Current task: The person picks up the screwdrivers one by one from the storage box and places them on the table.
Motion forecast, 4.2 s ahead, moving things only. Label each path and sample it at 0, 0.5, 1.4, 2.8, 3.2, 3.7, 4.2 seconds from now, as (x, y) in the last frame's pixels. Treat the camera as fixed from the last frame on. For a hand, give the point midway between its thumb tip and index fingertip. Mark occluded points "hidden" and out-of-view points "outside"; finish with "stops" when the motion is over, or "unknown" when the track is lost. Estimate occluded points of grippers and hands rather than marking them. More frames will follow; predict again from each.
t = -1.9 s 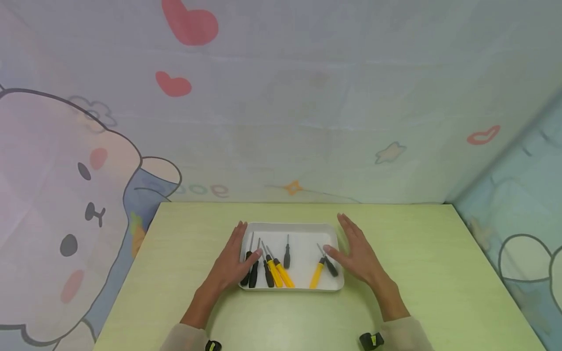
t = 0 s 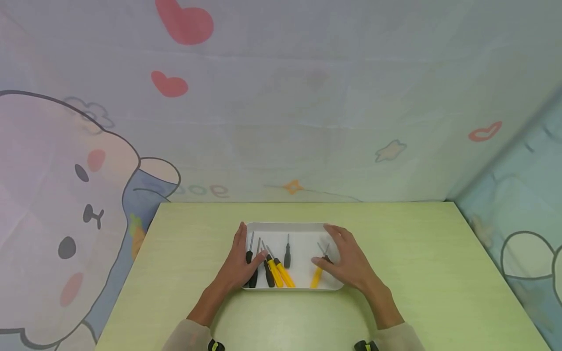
right hand: (315, 238) (312, 244) (310, 261) (314, 269) (316, 268) (310, 264) (312, 263)

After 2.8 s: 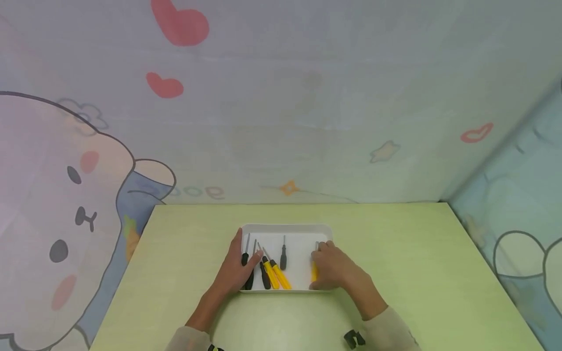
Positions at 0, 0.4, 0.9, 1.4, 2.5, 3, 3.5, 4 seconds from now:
right hand: (310, 271) (312, 269) (306, 265) (308, 264) (308, 266) (307, 264) (305, 262) (305, 260)

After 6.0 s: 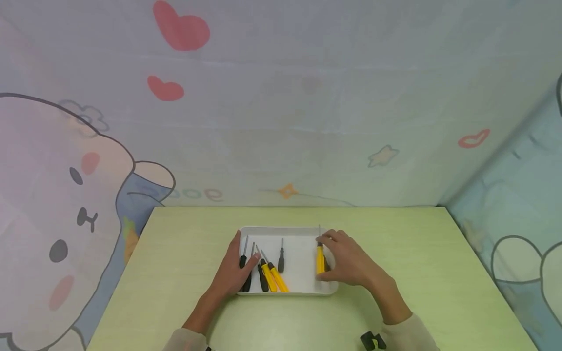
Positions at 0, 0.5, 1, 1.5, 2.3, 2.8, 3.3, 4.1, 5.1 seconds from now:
yellow-handled screwdriver: (321, 257) (324, 257) (326, 256) (330, 255) (337, 255) (339, 256) (340, 257) (342, 259) (342, 263)
right hand: (313, 254) (317, 253) (319, 253) (322, 252) (328, 251) (329, 252) (332, 252) (334, 254) (333, 260)

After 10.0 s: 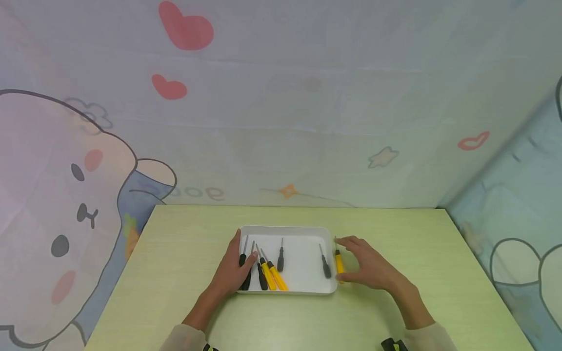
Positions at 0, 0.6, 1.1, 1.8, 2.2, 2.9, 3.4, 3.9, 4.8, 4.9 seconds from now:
right hand: (331, 253) (325, 254) (322, 257) (318, 260) (317, 260) (318, 261) stops

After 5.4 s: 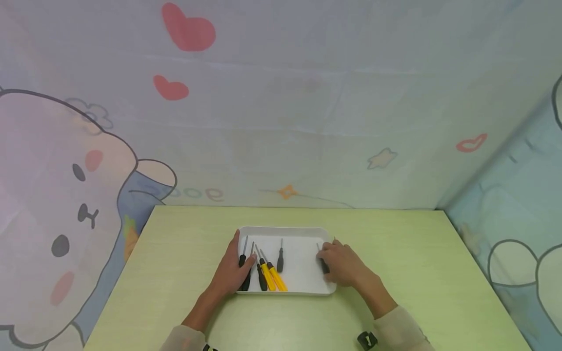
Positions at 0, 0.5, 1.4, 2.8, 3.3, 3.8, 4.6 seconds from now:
small black-handled screwdriver: (324, 266) (324, 265) (323, 264) (328, 261) (330, 261) (333, 259) (336, 259)
right hand: (318, 262) (317, 261) (317, 261) (320, 257) (322, 257) (325, 256) (328, 256)

